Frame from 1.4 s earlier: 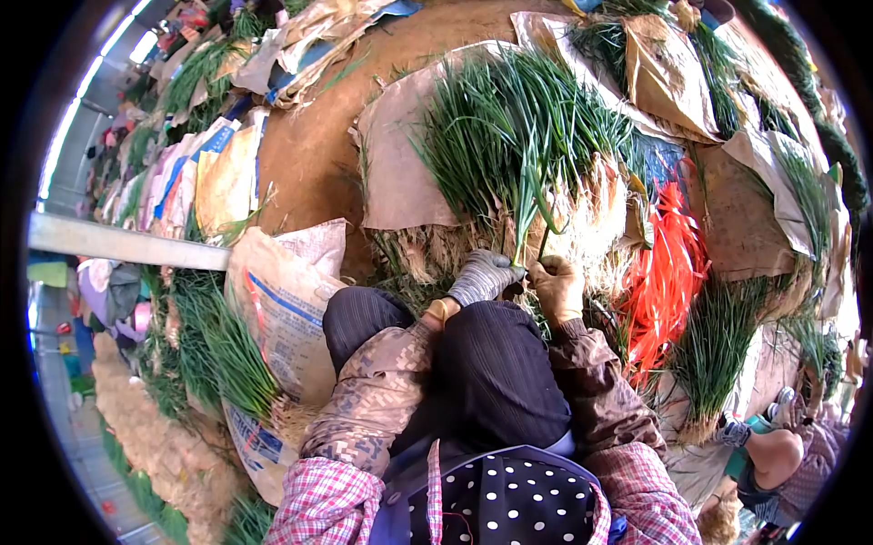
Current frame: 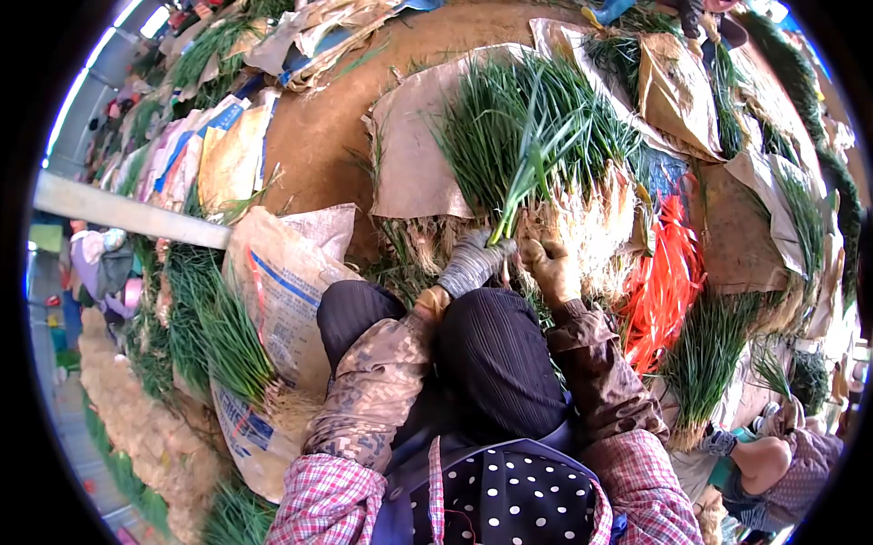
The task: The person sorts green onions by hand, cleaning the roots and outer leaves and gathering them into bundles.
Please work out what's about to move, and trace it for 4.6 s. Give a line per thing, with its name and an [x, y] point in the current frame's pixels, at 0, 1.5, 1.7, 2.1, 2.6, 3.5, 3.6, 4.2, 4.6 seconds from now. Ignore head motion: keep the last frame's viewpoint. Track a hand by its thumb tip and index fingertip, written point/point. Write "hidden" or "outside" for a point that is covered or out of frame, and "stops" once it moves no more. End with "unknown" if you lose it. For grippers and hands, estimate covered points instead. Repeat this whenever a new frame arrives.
bunch of green onions: [518, 191] [467, 201] [474, 201] [509, 186] [418, 183] [500, 194] [501, 193] [486, 192] [488, 190]
left hand: [511, 241]/[504, 238] [497, 237]/[494, 237] [503, 251]/[497, 249] [516, 246]/[519, 246] [463, 199]/[467, 200] [514, 238]/[514, 237] [513, 237]/[512, 235] [495, 239]/[486, 236] [507, 242]/[503, 245]
right hand: [532, 252]/[530, 260] [507, 252]/[506, 254] [513, 231]/[505, 230] [520, 216]/[519, 207] [552, 160]/[564, 162] [528, 227]/[522, 232] [530, 229]/[523, 235] [521, 285]/[526, 283] [542, 223]/[552, 217]

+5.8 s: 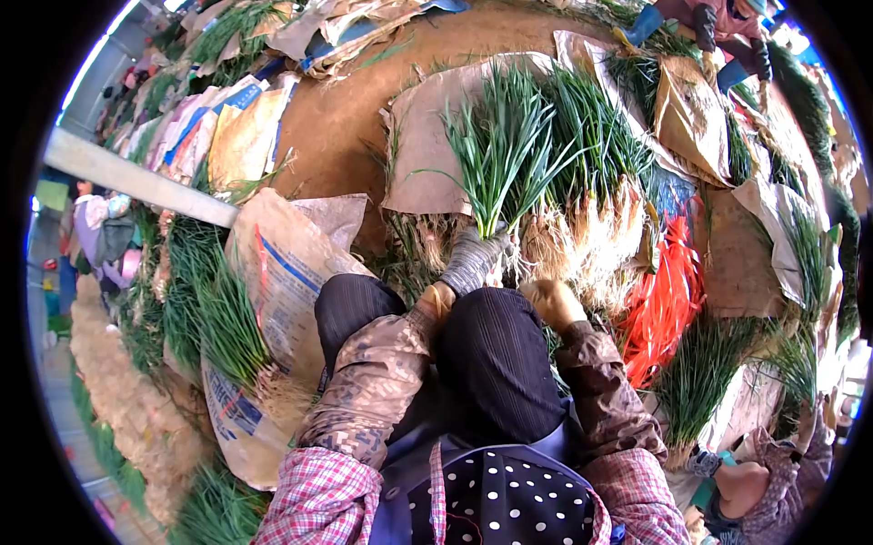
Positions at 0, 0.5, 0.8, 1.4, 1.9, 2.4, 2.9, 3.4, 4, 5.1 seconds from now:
bunch of green onions: [491, 184] [497, 182] [487, 180] [474, 167] [492, 180] [489, 182] [488, 178] [448, 168] [472, 176] [460, 188]
left hand: [509, 236]/[506, 234] [516, 244]/[507, 250] [504, 236]/[486, 234] [507, 225]/[494, 233] [513, 242]/[507, 237] [494, 244]/[477, 237] [485, 244]/[479, 238] [481, 221]/[483, 221] [502, 233]/[493, 237] [486, 236]/[481, 230]
right hand: [525, 286]/[532, 288] [514, 216]/[510, 217] [513, 289]/[519, 285] [563, 168]/[559, 176] [520, 227]/[512, 230] [509, 279]/[514, 281] [470, 231]/[476, 232] [533, 298]/[536, 297] [524, 188]/[527, 194] [530, 207]/[537, 206]

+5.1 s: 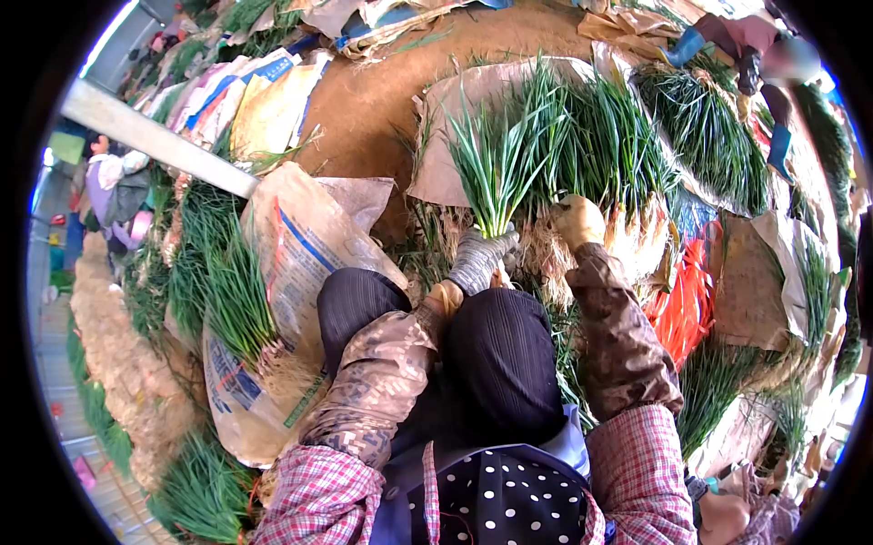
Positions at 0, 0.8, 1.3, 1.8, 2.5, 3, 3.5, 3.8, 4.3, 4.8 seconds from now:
bunch of green onions: [494, 184] [500, 194] [510, 203] [486, 183] [407, 162] [454, 179] [484, 192] stops
left hand: [516, 235]/[510, 228] [517, 255]/[503, 248] [523, 258]/[519, 245] [505, 240]/[501, 232] [463, 200]/[461, 189] [500, 224]/[494, 220] [509, 250]/[498, 242] [506, 250]/[485, 249] [505, 252]/[474, 236] [493, 260]/[473, 246]
right hand: [559, 211]/[566, 212] [528, 245]/[524, 250] [527, 247]/[525, 243] [534, 268]/[529, 263] [546, 231]/[549, 230] [555, 182]/[551, 193] [524, 244]/[522, 253] [514, 230]/[517, 230] [518, 247]/[519, 246] [511, 240]/[508, 232]

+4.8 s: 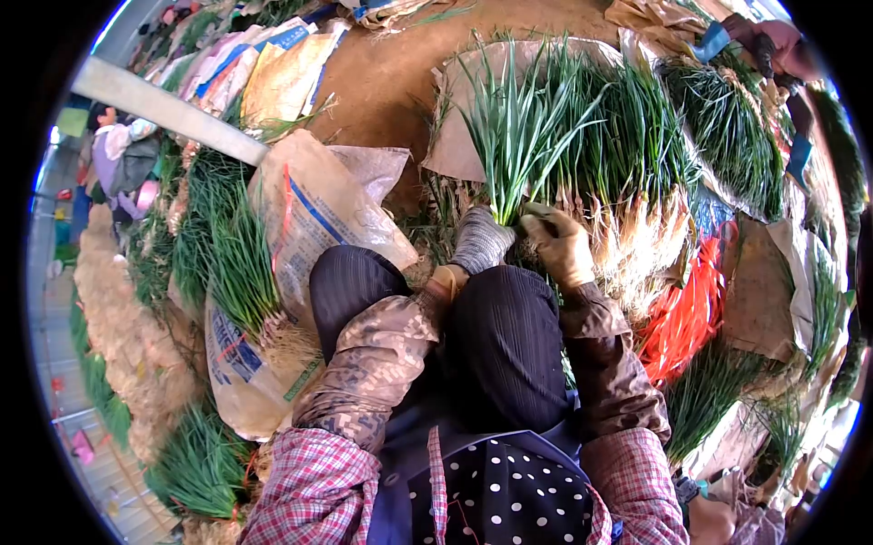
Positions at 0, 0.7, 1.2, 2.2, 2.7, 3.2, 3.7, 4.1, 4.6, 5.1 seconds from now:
bunch of green onions: [507, 166] [467, 171] [505, 181] [495, 179] [487, 175] [486, 176] [493, 178] [505, 179] [498, 180] [463, 176]
left hand: [509, 240]/[489, 223] [514, 219]/[504, 220] [522, 237]/[505, 246] [519, 235]/[496, 245] [504, 232]/[486, 228] [506, 236]/[496, 236] [515, 233]/[510, 231] [522, 236]/[518, 226] [519, 242]/[518, 239] [510, 228]/[508, 218]
right hand: [532, 220]/[529, 211] [559, 219]/[564, 210] [523, 244]/[532, 246] [521, 248]/[529, 248] [525, 253]/[526, 256] [489, 193]/[488, 193] [518, 219]/[514, 215] [529, 209]/[527, 211] [532, 210]/[531, 213] [574, 215]/[585, 198]

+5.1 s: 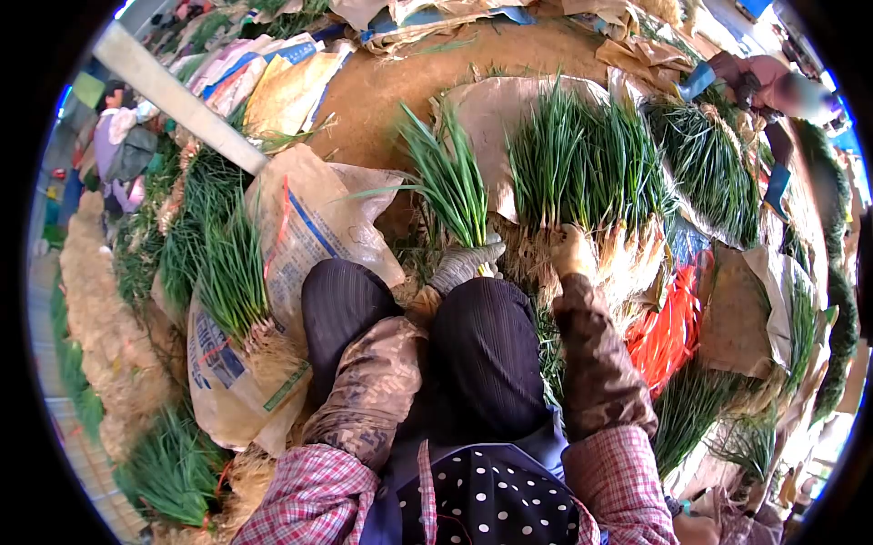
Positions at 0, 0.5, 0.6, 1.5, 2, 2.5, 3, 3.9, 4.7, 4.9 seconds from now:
bunch of green onions: [458, 198] [488, 206] [486, 206] [482, 198] [492, 202] [481, 206] [499, 204] [480, 208] [483, 198] [488, 205]
left hand: [499, 247]/[497, 239] [507, 266]/[504, 267] [501, 266]/[498, 266] [516, 257]/[507, 249] [511, 259]/[505, 249] [512, 255]/[507, 251] [522, 256]/[516, 259] [508, 251]/[503, 254] [504, 253]/[491, 255] [512, 256]/[506, 251]
right hand: [557, 241]/[567, 225] [518, 254]/[519, 253] [516, 243]/[517, 244] [549, 209]/[561, 211] [526, 249]/[527, 252] [559, 239]/[563, 232] [536, 264]/[531, 263] [542, 227]/[550, 230] [521, 273]/[524, 272] [529, 256]/[533, 254]

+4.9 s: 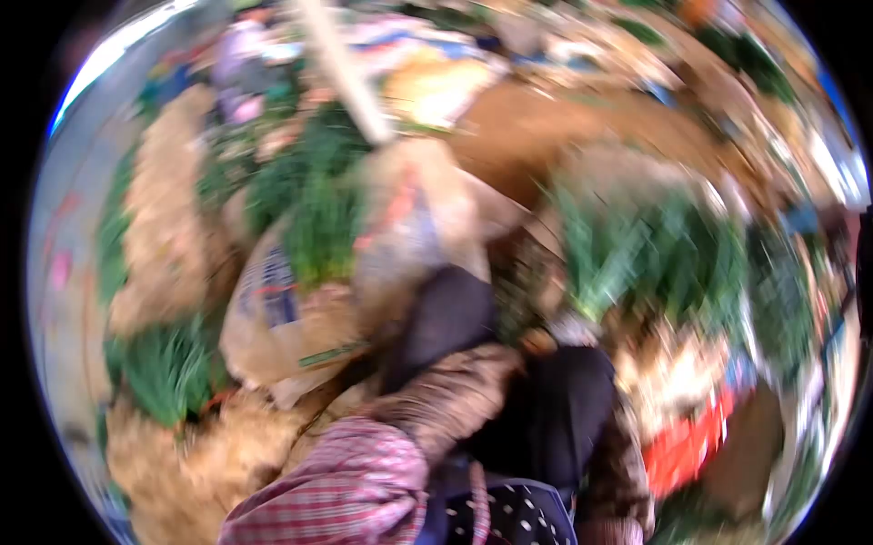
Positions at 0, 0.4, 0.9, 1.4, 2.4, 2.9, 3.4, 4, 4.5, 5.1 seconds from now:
bunch of green onions: [595, 272] [601, 267] [606, 266] [616, 266] [601, 275] [600, 279] [602, 277] [605, 273] [601, 277] [600, 246]
left hand: [598, 327]/[593, 319] [596, 335]/[599, 328] [605, 328]/[603, 320] [607, 330]/[606, 321] [602, 328]/[596, 327] [599, 329]/[592, 330] [593, 330]/[590, 328] [599, 330]/[593, 329] [590, 337]/[574, 327] [610, 315]/[610, 315]
right hand: [610, 332]/[614, 332] [635, 319]/[641, 322] [625, 310]/[612, 310] [630, 312]/[615, 310] [614, 343]/[619, 350] [607, 331]/[610, 330] [610, 328]/[601, 332] [568, 362]/[571, 366] [606, 314]/[610, 312] [617, 366]/[618, 361]

